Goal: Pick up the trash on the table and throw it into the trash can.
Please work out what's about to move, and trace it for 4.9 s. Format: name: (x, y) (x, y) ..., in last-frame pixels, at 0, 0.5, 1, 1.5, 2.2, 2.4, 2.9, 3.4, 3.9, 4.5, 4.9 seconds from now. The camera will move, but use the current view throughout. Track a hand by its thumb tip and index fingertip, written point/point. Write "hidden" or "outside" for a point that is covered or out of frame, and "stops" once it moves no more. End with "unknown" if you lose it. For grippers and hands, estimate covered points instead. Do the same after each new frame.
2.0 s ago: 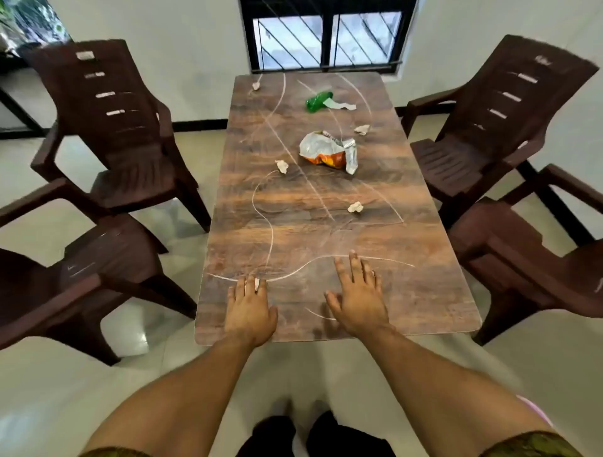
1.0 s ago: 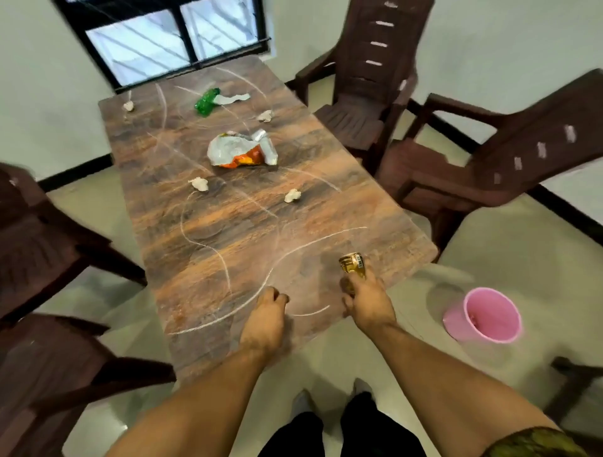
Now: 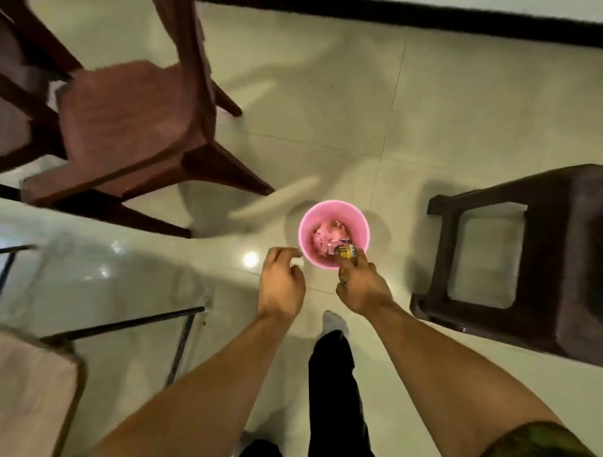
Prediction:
small gold wrapper: (346, 251) (338, 240) hidden hidden hidden hidden hidden hidden hidden hidden hidden
left hand: (289, 269)/(300, 254) (310, 265)/(312, 259) (319, 261)/(318, 256) (292, 286)/(287, 270) outside outside outside outside outside outside outside
right hand: (343, 286)/(338, 255) (341, 263)/(333, 242) (321, 259)/(320, 252) (334, 253)/(344, 237) outside outside outside outside outside outside outside

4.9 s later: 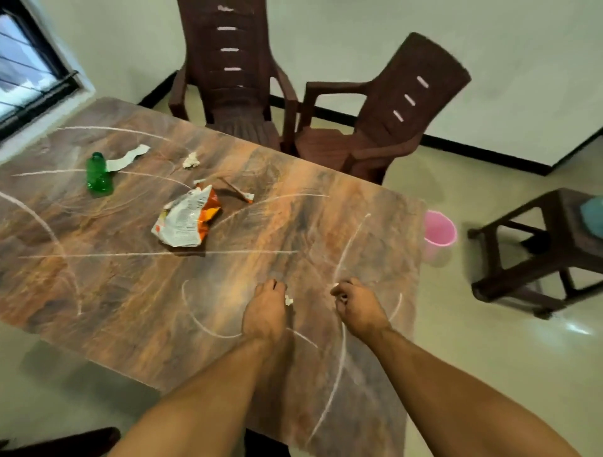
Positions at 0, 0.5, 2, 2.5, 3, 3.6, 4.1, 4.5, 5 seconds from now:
crumpled paper ball: (287, 301) (476, 348) (451, 212) (438, 222) (445, 220) hidden hidden hidden hidden
crumpled paper ball: (335, 285) (543, 364) (465, 215) hidden hidden hidden hidden hidden hidden
left hand: (282, 299)/(286, 285) (481, 354)/(469, 334) (456, 207)/(448, 205) (443, 218)/(438, 215) (446, 220)/(438, 212) (490, 200)/(469, 193) (503, 339)/(464, 334) (435, 452)/(390, 448) (309, 423)/(269, 403)
right hand: (341, 301)/(333, 297) (564, 393)/(540, 368) (468, 221)/(460, 215) (445, 220)/(441, 217) (448, 224)/(446, 222) (486, 207)/(475, 202) (501, 315)/(470, 295) (429, 406)/(398, 380) (330, 407)/(309, 372)

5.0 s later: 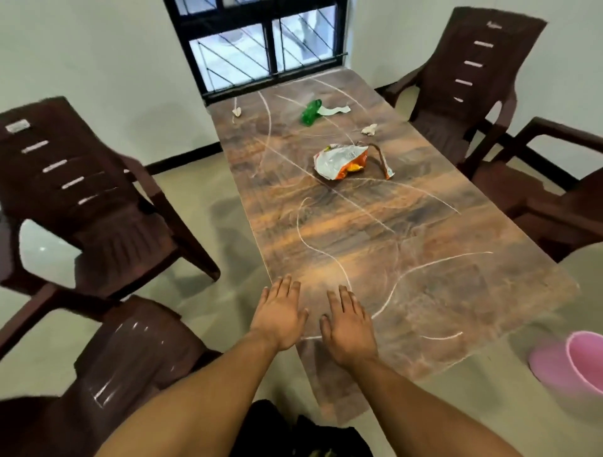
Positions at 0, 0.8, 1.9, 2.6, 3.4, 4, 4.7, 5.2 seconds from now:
crumpled paper ball: (236, 111) (236, 111) hidden (268, 120) (339, 205) (451, 338) (559, 424) outside
crushed green plastic bottle: (311, 112) (311, 112) (311, 112) (309, 112) (370, 235) (446, 392) outside outside
left hand: (306, 302)/(295, 275) (272, 181)/(275, 170) (244, 113)/(248, 112) (265, 117)/(272, 113) (333, 214)/(354, 209) (421, 364)/(443, 357) (539, 419)/(564, 416) outside
right hand: (324, 313)/(330, 287) (270, 187)/(288, 179) (277, 113)/(287, 107) (296, 116)/(300, 110) (340, 252)/(362, 230) (420, 419)/(461, 417) outside outside

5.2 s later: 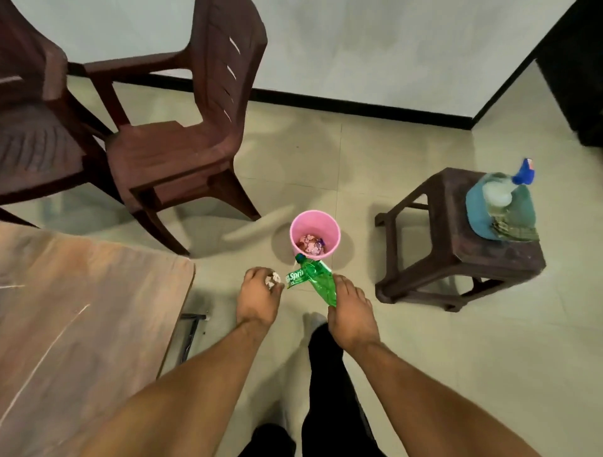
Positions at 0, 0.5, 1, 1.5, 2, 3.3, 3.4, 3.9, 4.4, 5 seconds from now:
crumpled paper ball: (273, 280) (301, 231) (306, 232) (316, 234) hidden hidden hidden hidden hidden hidden
crushed green plastic bottle: (318, 278) (322, 246) (320, 239) stops
left hand: (279, 286)/(273, 276) (307, 233)/(303, 228) (312, 231)/(309, 229) (308, 240)/(293, 229) (292, 258)/(275, 242) outside outside outside outside outside
right hand: (336, 311)/(335, 277) (328, 240)/(332, 232) (315, 227)/(315, 227) (316, 236)/(317, 235) (308, 244)/(311, 237) outside outside outside outside outside

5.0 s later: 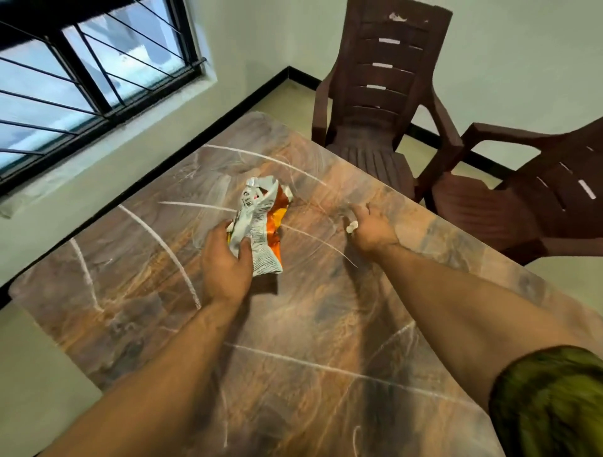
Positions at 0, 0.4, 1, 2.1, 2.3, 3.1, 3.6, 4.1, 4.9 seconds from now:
crumpled paper ball: (352, 226) hidden hidden outside outside outside hidden hidden hidden
torn orange and silver chip bag: (260, 226) (280, 256) (537, 443) outside outside (585, 333) (587, 347) (582, 357) (560, 342)
left hand: (244, 239)/(231, 222) (268, 271)/(255, 260) outside outside outside outside outside (602, 340)/(583, 334) outside/(599, 349)
right hand: (350, 223)/(352, 205) (356, 275)/(352, 266) outside outside outside outside outside outside outside

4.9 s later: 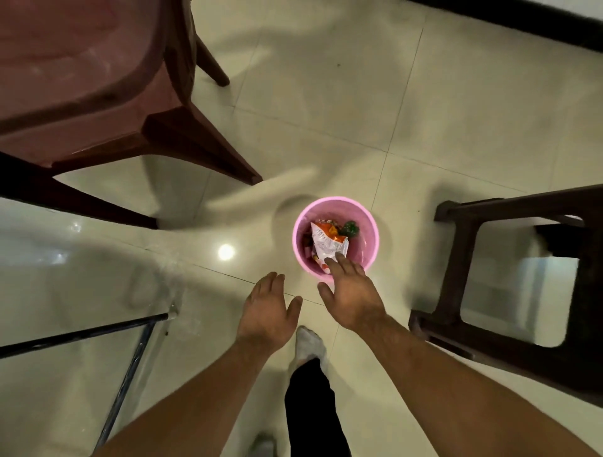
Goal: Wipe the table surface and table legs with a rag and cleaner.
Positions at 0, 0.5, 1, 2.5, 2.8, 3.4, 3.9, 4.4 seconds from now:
left hand: (297, 295)/(280, 274) outside/(260, 426) unknown
right hand: (322, 283)/(329, 256) outside unknown

